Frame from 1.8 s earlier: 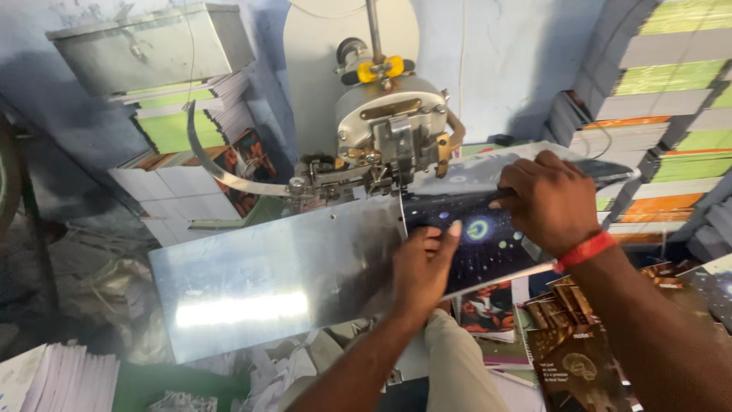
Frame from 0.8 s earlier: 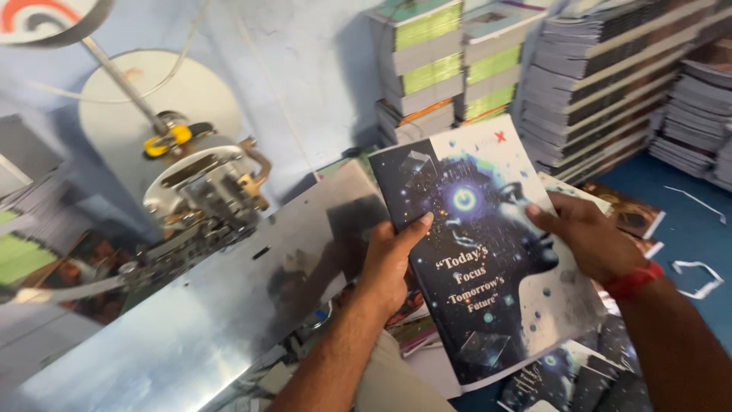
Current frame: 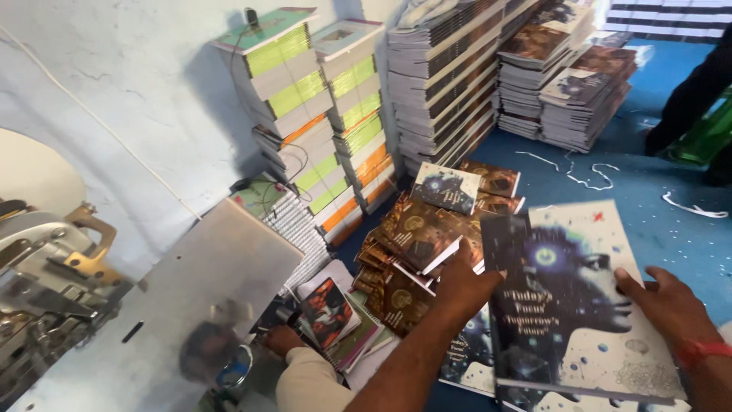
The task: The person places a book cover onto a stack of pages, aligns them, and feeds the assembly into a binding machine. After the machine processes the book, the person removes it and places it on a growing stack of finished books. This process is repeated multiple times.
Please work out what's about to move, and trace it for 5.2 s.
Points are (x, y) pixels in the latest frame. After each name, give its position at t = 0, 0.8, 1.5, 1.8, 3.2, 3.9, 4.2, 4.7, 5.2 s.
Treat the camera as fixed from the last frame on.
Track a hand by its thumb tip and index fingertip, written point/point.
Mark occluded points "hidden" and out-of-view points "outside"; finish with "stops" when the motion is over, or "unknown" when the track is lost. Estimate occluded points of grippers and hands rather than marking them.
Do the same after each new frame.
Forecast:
blue and white "Today's Focus" notebook: (568, 300) (538, 351) hidden hidden hidden hidden hidden hidden hidden
left hand: (504, 274)/(458, 235) (435, 276)/(405, 232) (222, 336)/(198, 317) (135, 402)/(100, 386) outside outside outside outside outside
right hand: (620, 274)/(655, 280) (462, 265)/(458, 241) (267, 314)/(251, 288) (207, 333)/(180, 310) outside outside outside outside outside

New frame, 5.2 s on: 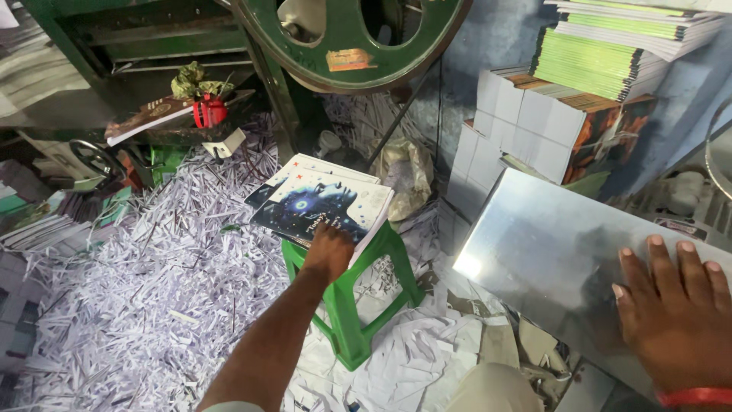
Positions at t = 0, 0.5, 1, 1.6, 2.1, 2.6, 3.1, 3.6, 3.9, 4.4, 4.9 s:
blue and white "Today's Focus" notebook: (324, 208) (382, 201) (520, 233) (586, 300) (633, 335) (664, 359) outside outside (646, 337) (571, 221) (490, 219)
left hand: (345, 251)/(343, 252) (408, 222)/(403, 220) (556, 302)/(566, 276) (628, 396)/(642, 374) outside/(615, 377) (657, 314)/(699, 212) outside (537, 281)/(541, 255) (476, 272)/(472, 268) (414, 209)/(411, 202) (386, 182)/(388, 178)
right hand: (626, 290)/(632, 252) (620, 293)/(629, 252) (659, 293)/(656, 262) (686, 349)/(688, 347) (730, 398)/(725, 376) outside outside outside outside outside (603, 312)/(583, 298)

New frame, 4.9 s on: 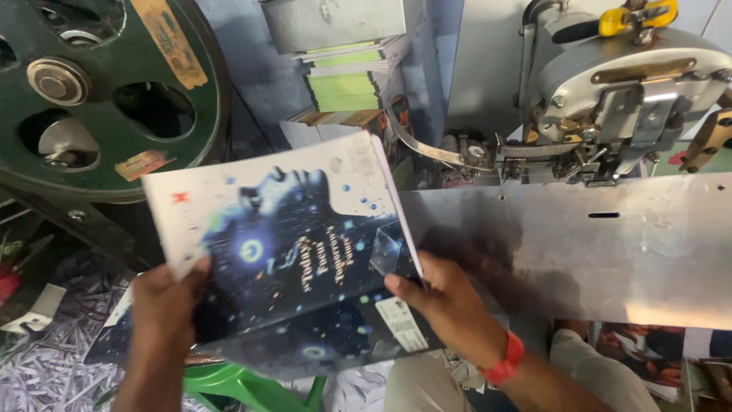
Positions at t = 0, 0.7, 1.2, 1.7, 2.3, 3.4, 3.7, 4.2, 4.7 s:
blue and white "Today's Focus" notebook: (292, 254) (414, 246) (428, 251) (430, 251) (427, 253) (445, 249) (473, 251) (514, 255) (522, 256)
left hand: (207, 264)/(209, 260) (322, 204)/(323, 198) (340, 193)/(326, 192) (342, 197)/(329, 193) (343, 197)/(331, 192) (413, 207)/(408, 185) (442, 208)/(436, 187) (484, 209)/(473, 179) (494, 211)/(482, 182)
right hand: (388, 280)/(384, 274) (482, 199)/(477, 205) (503, 207)/(513, 198) (508, 209)/(517, 198) (510, 212)/(515, 198) (605, 210)/(603, 198) (641, 204)/(634, 191) (615, 194)/(613, 178) (638, 198)/(621, 175)

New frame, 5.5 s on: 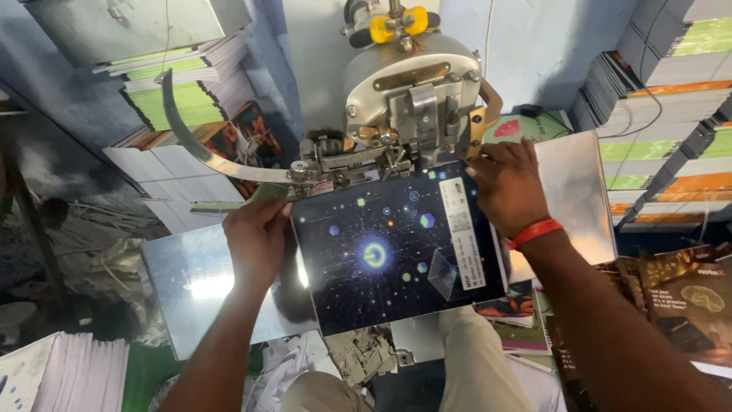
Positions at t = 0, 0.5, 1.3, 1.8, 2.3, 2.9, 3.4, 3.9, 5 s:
blue and white "Today's Focus" notebook: (398, 246) (435, 238) (439, 238) (468, 228) (480, 227) (480, 219) (481, 209) (488, 226) outside
left hand: (289, 206)/(286, 195) (330, 200)/(326, 190) (329, 199)/(329, 185) (366, 196)/(365, 179) (382, 193)/(378, 178) (382, 190)/(379, 174) (395, 224)/(378, 201) (518, 234)/(481, 231) (703, 347)/(687, 293)
right hand: (475, 172)/(467, 165) (507, 162)/(497, 146) (465, 178)/(459, 158) (499, 168)/(494, 147) (516, 165)/(509, 144) (487, 181)/(489, 144) (498, 175)/(516, 163) (533, 270)/(539, 263) outside

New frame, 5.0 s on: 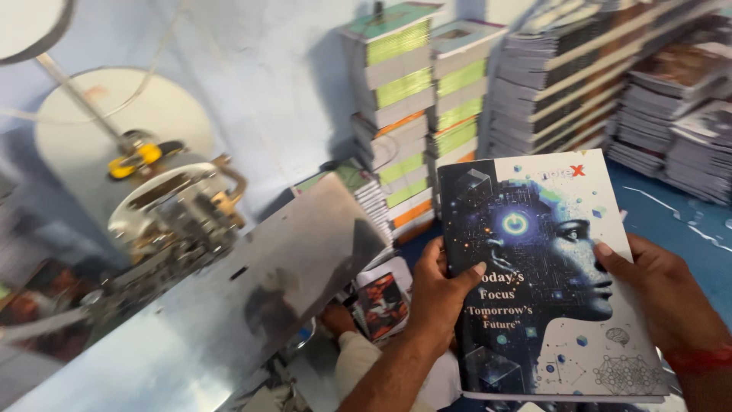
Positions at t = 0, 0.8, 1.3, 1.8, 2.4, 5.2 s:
blue and white "Today's Focus" notebook: (547, 275) outside outside outside hidden hidden
left hand: (484, 267)/(465, 238) (614, 335)/(565, 276) (589, 317)/(555, 256) (457, 287)/(433, 247) (321, 310)/(301, 280) outside
right hand: (600, 251)/(588, 257) outside (640, 303)/(650, 282) (511, 279)/(510, 253) (365, 301)/(361, 275) unknown

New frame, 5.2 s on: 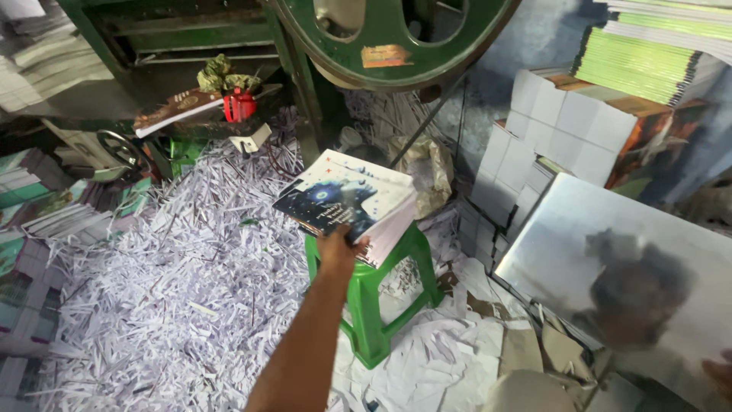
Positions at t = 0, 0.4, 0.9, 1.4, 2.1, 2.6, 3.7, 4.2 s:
blue and white "Today's Focus" notebook: (343, 197) (405, 208) outside outside outside outside outside (636, 305)
left hand: (347, 221)/(340, 216) (379, 265)/(375, 244) outside/(650, 358) outside outside (680, 395)/outside (517, 232)/(516, 218) (494, 211)/(493, 207)

